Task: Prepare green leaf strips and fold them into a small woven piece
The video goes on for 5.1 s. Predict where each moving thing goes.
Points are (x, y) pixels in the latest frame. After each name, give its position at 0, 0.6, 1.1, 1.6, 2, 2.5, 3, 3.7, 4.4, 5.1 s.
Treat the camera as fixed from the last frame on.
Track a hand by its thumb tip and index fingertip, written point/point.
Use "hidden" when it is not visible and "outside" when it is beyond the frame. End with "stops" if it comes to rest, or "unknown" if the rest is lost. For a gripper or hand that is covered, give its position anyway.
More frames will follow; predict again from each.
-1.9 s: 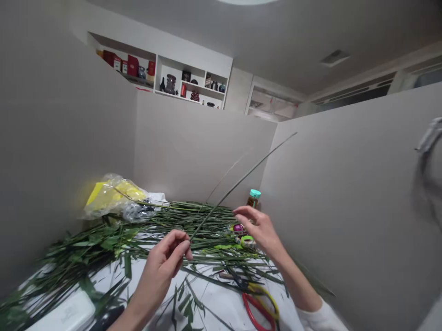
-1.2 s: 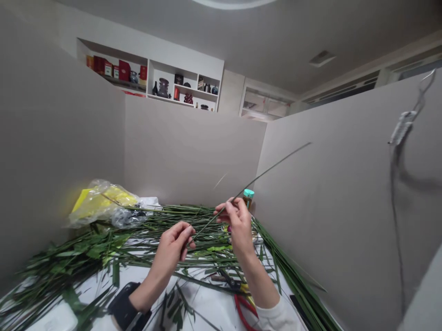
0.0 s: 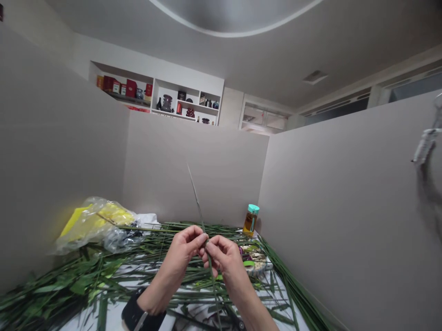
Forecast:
long thin green leaf strip: (206, 239) (206, 242) (205, 241) (218, 239) (215, 239) (213, 244) (217, 239) (217, 238) (218, 243) (236, 249)
left hand: (209, 231)/(208, 240) (210, 235)/(208, 242) (208, 231)/(208, 230) (222, 241)/(219, 255) (216, 236)/(215, 252) (214, 237)/(214, 251) (219, 242)/(216, 251) (217, 238)/(217, 248) (223, 244)/(221, 256) (238, 265)/(237, 270)
right hand: (205, 241)/(205, 252) (208, 241)/(206, 255) (208, 245)/(205, 254) (219, 231)/(222, 241) (219, 234)/(220, 241) (216, 240)/(219, 252) (213, 236)/(219, 250) (221, 236)/(221, 247) (219, 233)/(220, 240) (240, 224)/(242, 229)

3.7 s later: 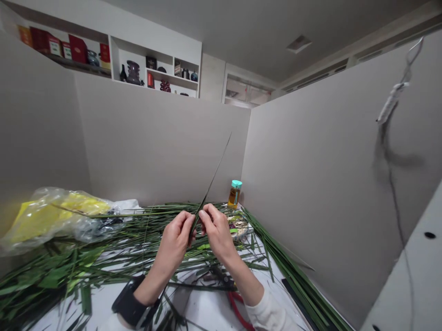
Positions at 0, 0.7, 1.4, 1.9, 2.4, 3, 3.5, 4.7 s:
long thin green leaf strip: (198, 214) (198, 218) (217, 221) (214, 223) (180, 181) hidden hidden hidden
left hand: (197, 214)/(199, 223) (202, 219)/(202, 229) (220, 235)/(219, 239) (215, 238)/(213, 239) (192, 257)/(192, 250) (184, 257)/(192, 249) stops
right hand: (201, 211)/(201, 221) (198, 209)/(201, 216) (219, 198)/(222, 203) (212, 200)/(210, 209) (190, 192)/(192, 194) (184, 208)/(185, 204) (181, 212)/(181, 208) (177, 196)/(179, 197)

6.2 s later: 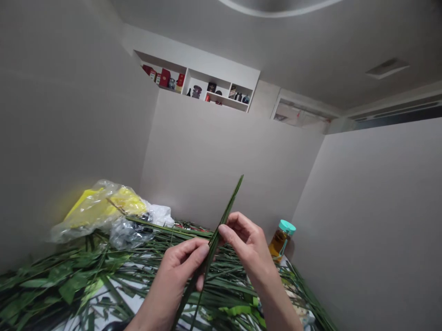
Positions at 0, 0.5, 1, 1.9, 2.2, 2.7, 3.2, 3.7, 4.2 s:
tapered green leaf blade: (213, 244) (224, 255) (217, 252) (166, 254) (160, 249) (159, 250) (160, 254) (169, 264) (166, 264)
narrow green leaf strip: hidden hidden hidden hidden (230, 225) (209, 214) (175, 219) (187, 229) (173, 225)
wispy leaf sliver: hidden hidden hidden hidden hidden hidden (220, 196) (218, 193) (321, 185)
left hand: (213, 243)/(216, 256) (215, 247)/(217, 252) (219, 251)/(219, 253) (179, 223)/(182, 234) (185, 223)/(177, 231) (186, 223)/(184, 216) (189, 221)/(184, 225) (197, 229)/(190, 233) (181, 223)/(171, 225)
right hand: (219, 224)/(223, 233) (228, 231)/(229, 229) (221, 234)/(221, 228) (218, 241)/(219, 238) (229, 228)/(230, 226) (225, 223)/(217, 222) (210, 238)/(203, 246) (206, 233)/(205, 241) (310, 210)/(304, 201)

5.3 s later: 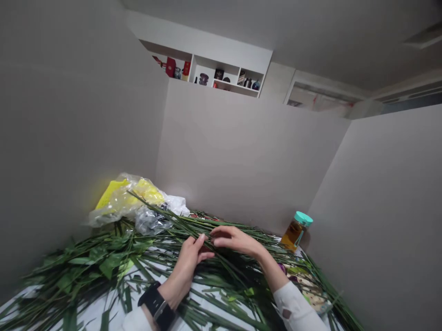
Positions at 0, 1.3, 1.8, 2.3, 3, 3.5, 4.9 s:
left hand: (207, 231)/(209, 231) (221, 284)/(223, 273) (219, 283)/(224, 270) (218, 281)/(224, 271) (219, 282)/(223, 272) (217, 281)/(223, 271) (204, 212)/(211, 194)
right hand: (212, 243)/(210, 238) (224, 227)/(224, 222) (224, 227)/(225, 221) (226, 219)/(226, 215) (219, 224)/(219, 220) (219, 224)/(220, 220) (245, 215)/(234, 217)

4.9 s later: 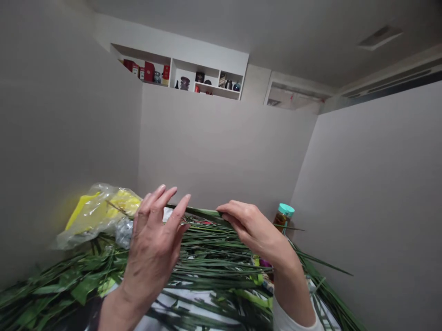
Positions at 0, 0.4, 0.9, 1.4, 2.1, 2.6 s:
bunch of pointed green leaves: (231, 217) (209, 192) (213, 199) (216, 209) (209, 211) (210, 207)
left hand: (180, 219)/(188, 199) (189, 220)/(188, 226) (209, 230)/(204, 237) (207, 236)/(201, 228) (214, 239)/(207, 238) (207, 238)/(204, 219)
right hand: (223, 216)/(213, 219) (265, 202)/(252, 195) (205, 211)/(212, 227) (211, 215)/(215, 230) (205, 222)/(211, 236) (217, 213)/(219, 225)

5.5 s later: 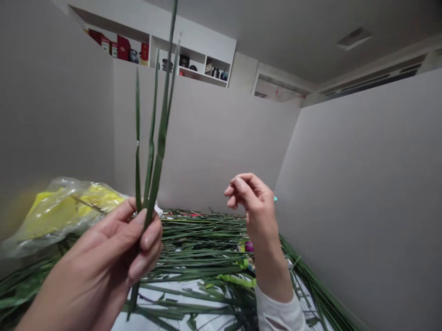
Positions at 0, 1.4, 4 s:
bunch of pointed green leaves: hidden (116, 150) (121, 195)
right hand: (233, 178)/(229, 185) (201, 229)/(202, 221) (202, 224)/(202, 218)

